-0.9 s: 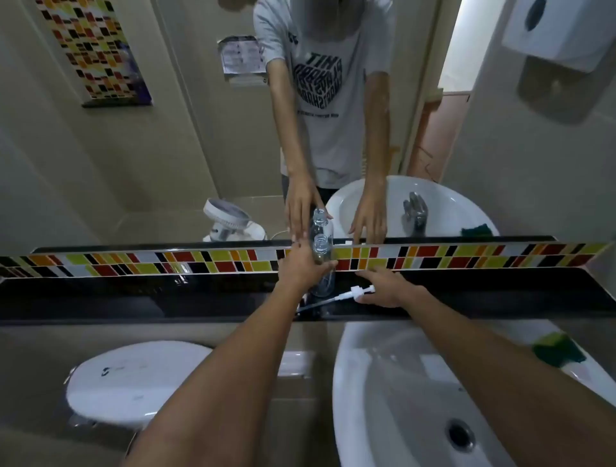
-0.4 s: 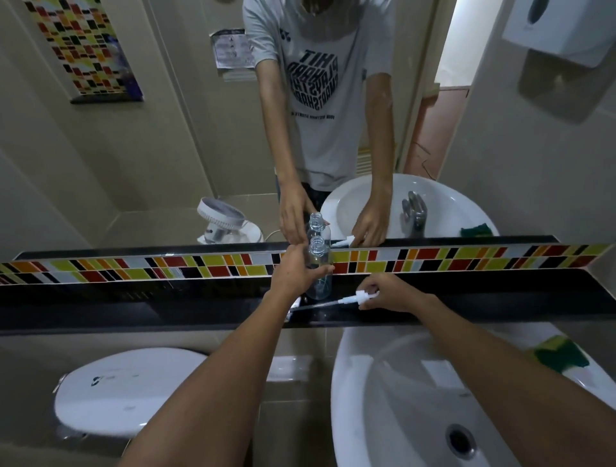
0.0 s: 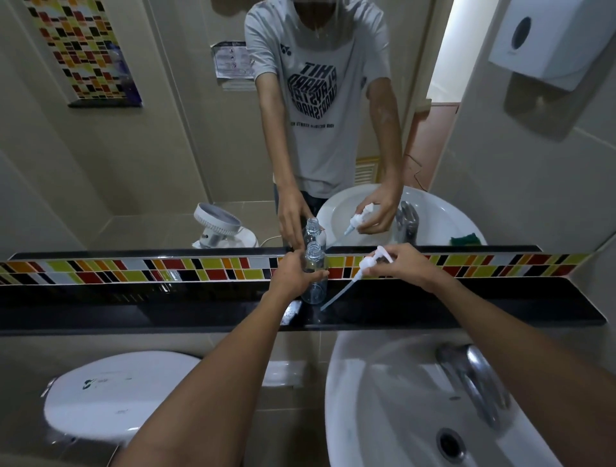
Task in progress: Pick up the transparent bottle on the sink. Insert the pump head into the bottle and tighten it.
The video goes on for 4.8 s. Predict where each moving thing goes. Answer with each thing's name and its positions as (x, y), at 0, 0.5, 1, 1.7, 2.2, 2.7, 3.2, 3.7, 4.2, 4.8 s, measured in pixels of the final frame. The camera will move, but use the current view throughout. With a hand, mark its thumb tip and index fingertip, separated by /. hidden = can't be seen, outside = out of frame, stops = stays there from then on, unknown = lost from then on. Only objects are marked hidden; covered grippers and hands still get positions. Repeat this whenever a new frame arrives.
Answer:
white pump head with dip tube: (369, 263) (362, 197) (335, 178) (317, 236) (318, 244) stops
right hand: (365, 272)/(367, 266) (358, 209)/(358, 193) (331, 192)/(333, 175) (313, 247)/(316, 237) (309, 258)/(324, 250) (306, 260)/(315, 239) (311, 258)/(315, 238) (306, 262)/(313, 242) (307, 267)/(313, 245) (315, 262)/(325, 248)

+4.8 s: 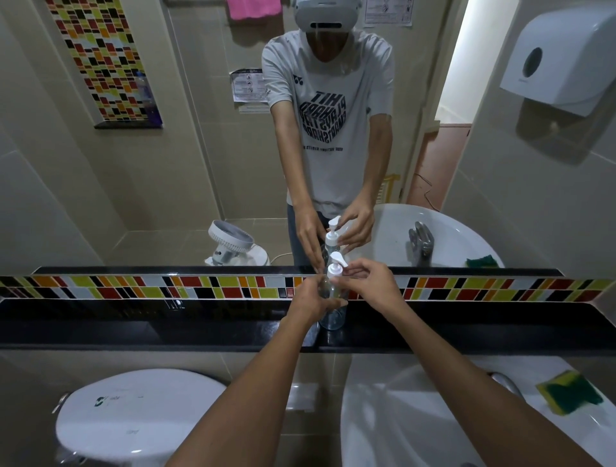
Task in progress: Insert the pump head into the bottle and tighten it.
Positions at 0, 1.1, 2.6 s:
right hand: (332, 283)/(342, 269) (335, 279)/(342, 271) (334, 252)/(332, 256)

